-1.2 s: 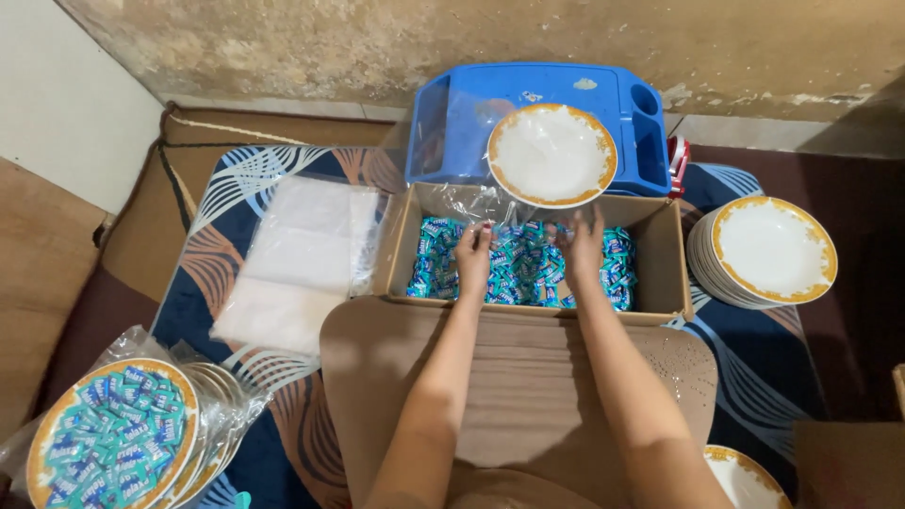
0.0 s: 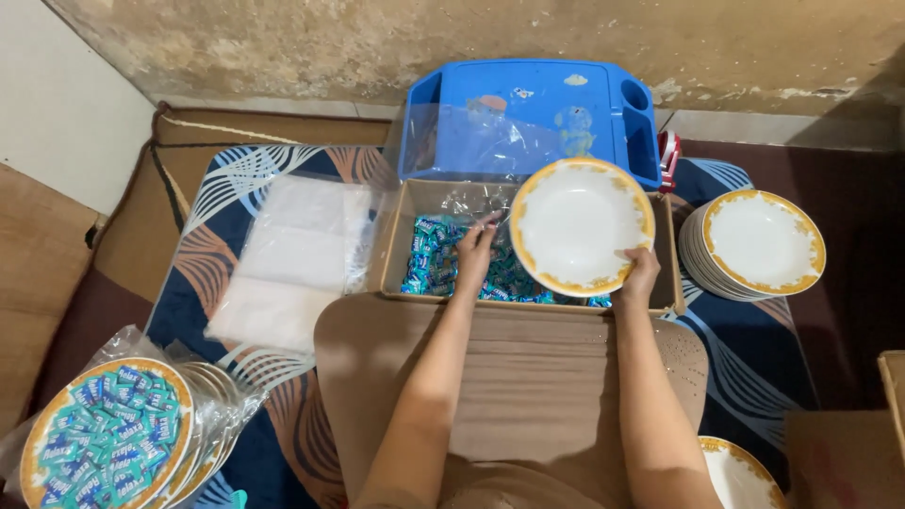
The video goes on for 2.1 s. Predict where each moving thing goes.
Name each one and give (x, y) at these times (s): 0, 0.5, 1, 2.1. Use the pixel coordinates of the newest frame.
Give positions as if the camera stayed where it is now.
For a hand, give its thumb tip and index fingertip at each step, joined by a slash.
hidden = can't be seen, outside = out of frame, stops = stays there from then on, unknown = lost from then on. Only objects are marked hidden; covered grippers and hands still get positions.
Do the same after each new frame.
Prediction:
white plate with yellow patterned rim: (581, 226) (552, 242) (555, 239) (543, 201)
clear plastic bag: (467, 161) (455, 160) (470, 150) (539, 119)
left hand: (494, 224)/(499, 213) (460, 216)/(464, 207) (501, 221)/(493, 198) (487, 189)/(479, 159)
right hand: (632, 256)/(638, 239) (606, 253)/(609, 231) (607, 254)/(614, 226) (595, 226)/(607, 192)

